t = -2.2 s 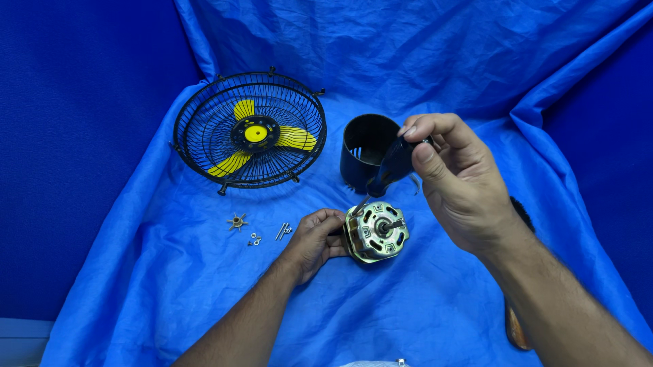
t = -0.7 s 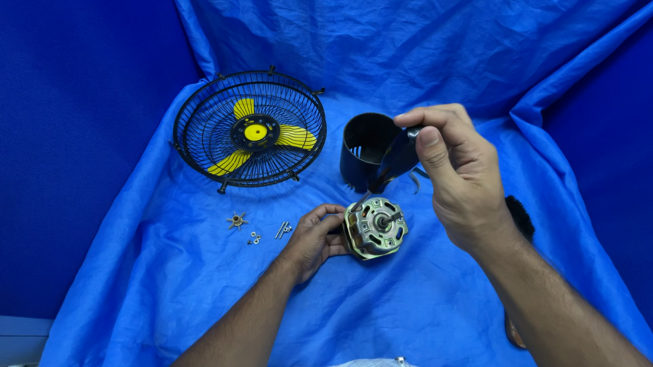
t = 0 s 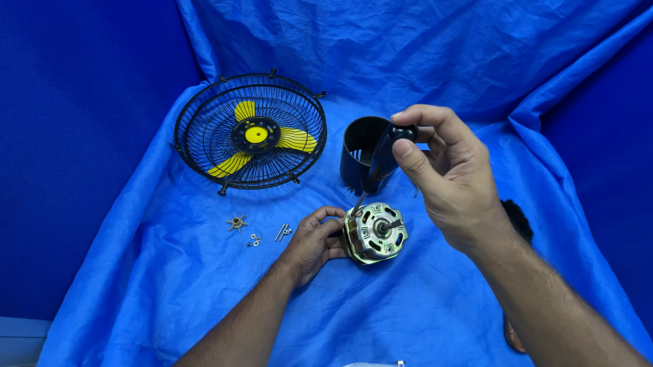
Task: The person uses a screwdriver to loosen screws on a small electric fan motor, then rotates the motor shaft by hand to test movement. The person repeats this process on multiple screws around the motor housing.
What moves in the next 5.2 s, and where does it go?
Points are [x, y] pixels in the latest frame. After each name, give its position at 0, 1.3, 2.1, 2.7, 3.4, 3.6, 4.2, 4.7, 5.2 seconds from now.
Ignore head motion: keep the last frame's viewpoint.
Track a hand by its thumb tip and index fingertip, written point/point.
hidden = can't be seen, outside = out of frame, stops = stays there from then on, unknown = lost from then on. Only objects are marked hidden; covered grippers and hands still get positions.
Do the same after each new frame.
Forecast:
black-handled screwdriver: [382, 165] [379, 167] [377, 175] [378, 173] [388, 169] [388, 167] [432, 187] [446, 252] [440, 258]
right hand: [399, 143]/[396, 118] [421, 138]/[400, 122] [394, 162]/[394, 147] [401, 157]/[397, 144] [407, 146]/[406, 120] [426, 143]/[407, 117] [447, 134]/[444, 116] [402, 212]/[406, 198] [392, 182]/[390, 178]

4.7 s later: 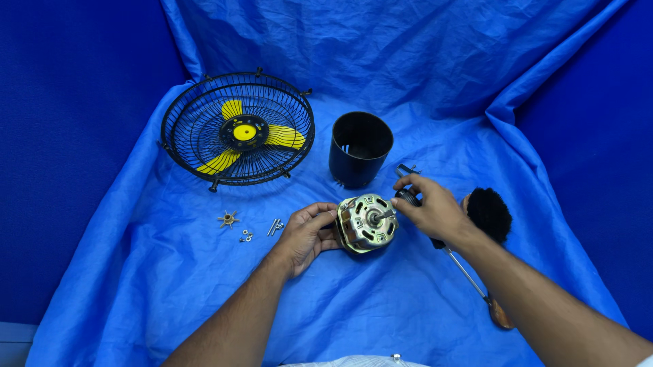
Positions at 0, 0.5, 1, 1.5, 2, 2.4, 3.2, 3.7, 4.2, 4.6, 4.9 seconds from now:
long silver bolt: hidden hidden hidden hidden [338, 198] [336, 194] hidden hidden [289, 233] stops
small silver nut: hidden hidden hidden hidden hidden hidden [331, 208] [303, 213] [276, 217] [273, 210] [273, 210]
left hand: [335, 210]/[343, 211] [334, 216]/[347, 214] [334, 217]/[344, 216] [332, 211]/[339, 210] [331, 201]/[341, 203] [329, 194]/[340, 204] [295, 214]/[294, 200] [323, 212]/[322, 210] [272, 216]/[273, 213] [254, 217]/[253, 202] [278, 224]/[279, 210]
right hand: [393, 203]/[396, 189] [383, 173]/[380, 170] [351, 214]/[357, 209] [351, 189]/[356, 193] [339, 194]/[346, 196] [331, 223]/[351, 195] [332, 227]/[356, 197] [333, 223]/[360, 196] [334, 221]/[361, 197] stops

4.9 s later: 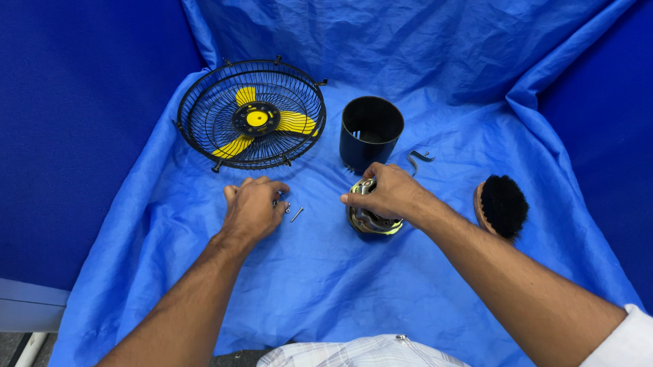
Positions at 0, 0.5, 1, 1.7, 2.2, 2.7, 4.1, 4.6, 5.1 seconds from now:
long silver bolt: [297, 214] [297, 214] [297, 214] [280, 200] [267, 204] [266, 201] [274, 210] [274, 210] hidden
left hand: [286, 207]/[288, 193] [287, 204]/[294, 190] [288, 211]/[291, 201] [282, 207]/[274, 207] [272, 212]/[264, 199] [270, 208]/[268, 198] [276, 224]/[284, 201] [278, 223]/[281, 208] [280, 215]/[279, 213]

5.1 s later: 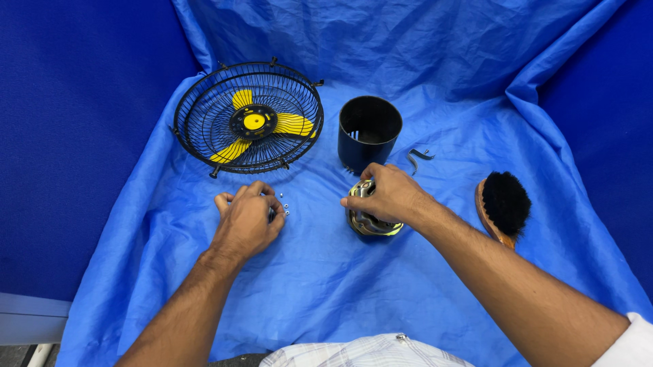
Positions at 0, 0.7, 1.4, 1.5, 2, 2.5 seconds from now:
left hand: [281, 217]/[280, 215] [289, 218]/[284, 190] [283, 216]/[287, 205] [282, 217]/[286, 204] [272, 216]/[277, 210] [281, 208]/[279, 206]

